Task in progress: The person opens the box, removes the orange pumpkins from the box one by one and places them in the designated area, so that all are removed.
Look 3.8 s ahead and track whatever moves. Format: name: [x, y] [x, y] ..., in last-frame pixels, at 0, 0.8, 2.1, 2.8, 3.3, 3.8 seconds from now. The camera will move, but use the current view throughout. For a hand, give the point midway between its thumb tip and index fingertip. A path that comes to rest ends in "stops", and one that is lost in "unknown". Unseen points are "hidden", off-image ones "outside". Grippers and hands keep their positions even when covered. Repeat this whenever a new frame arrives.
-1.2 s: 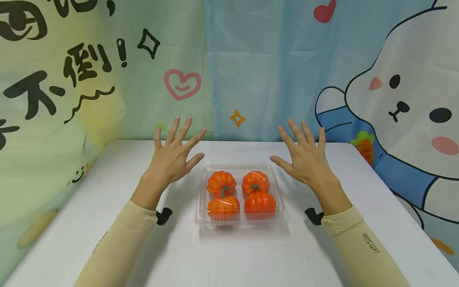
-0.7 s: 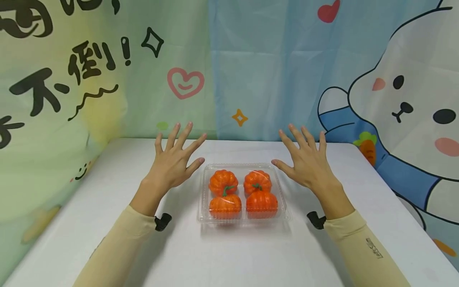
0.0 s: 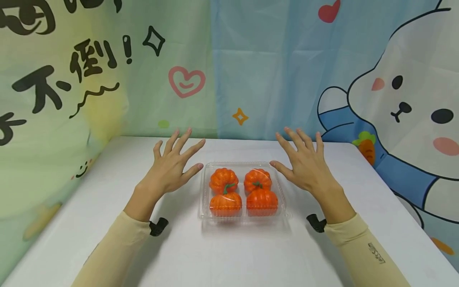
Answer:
left hand: [210, 153] [208, 162] [201, 181] [201, 195] [201, 199] [200, 203]
right hand: [279, 149] [269, 155] [247, 172] [239, 182] [232, 192] [228, 198]

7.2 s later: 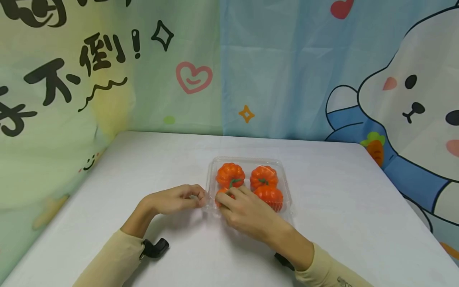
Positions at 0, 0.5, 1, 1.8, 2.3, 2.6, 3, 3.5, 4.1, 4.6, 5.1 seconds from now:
left hand: [209, 203] [209, 203] [211, 202] [214, 200] [216, 202] [216, 202] [219, 201] [216, 201] [214, 198] stops
right hand: [229, 203] [231, 203] [230, 201] [230, 200] [229, 200] [229, 201] [228, 199] [229, 196] [249, 191] [264, 194] [273, 195]

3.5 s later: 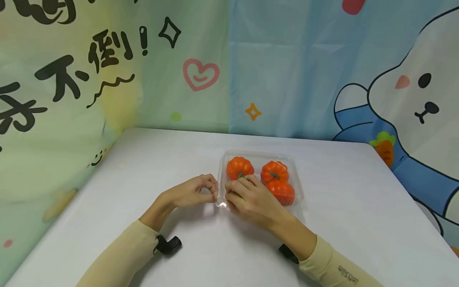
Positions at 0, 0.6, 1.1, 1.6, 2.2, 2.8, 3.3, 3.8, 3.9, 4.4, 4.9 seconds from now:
right hand: [234, 194] [254, 189] [270, 194] [279, 195] [281, 195] [282, 194] [287, 194] [295, 185] [296, 181] [294, 152] [300, 139]

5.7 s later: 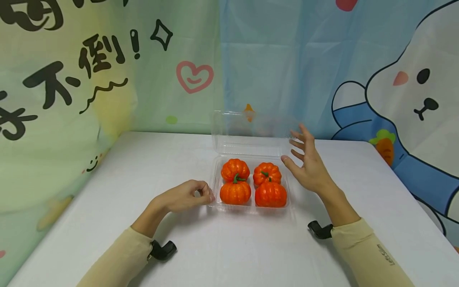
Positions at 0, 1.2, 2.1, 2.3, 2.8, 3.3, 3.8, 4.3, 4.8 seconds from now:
small orange pumpkin: [270, 195] [270, 195] [270, 195] [270, 195] [270, 195] [270, 195] [270, 195] [265, 208] [266, 209]
right hand: [295, 142] [288, 149] [282, 158] [282, 158] [281, 160] [276, 175] [273, 184] [273, 195] [270, 197]

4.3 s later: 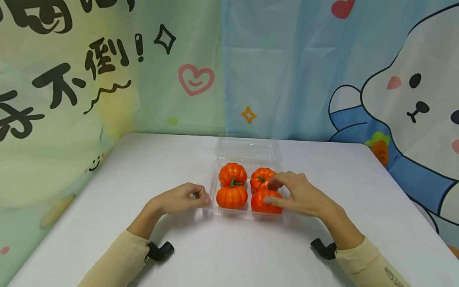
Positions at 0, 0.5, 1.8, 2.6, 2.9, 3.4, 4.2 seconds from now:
small orange pumpkin: [267, 201] [267, 201] [274, 175] [293, 155] [298, 153] [304, 155] [302, 159]
right hand: [272, 194] [270, 196] [280, 172] [298, 156] [303, 154] [308, 157] [307, 160]

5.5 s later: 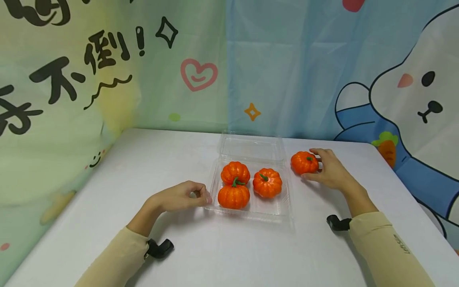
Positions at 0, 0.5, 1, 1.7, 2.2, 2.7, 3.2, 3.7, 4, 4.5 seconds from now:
right hand: [308, 163] [307, 161] [301, 158] [285, 167] [277, 175] [275, 179] [273, 186] [272, 186] [272, 183] [275, 178]

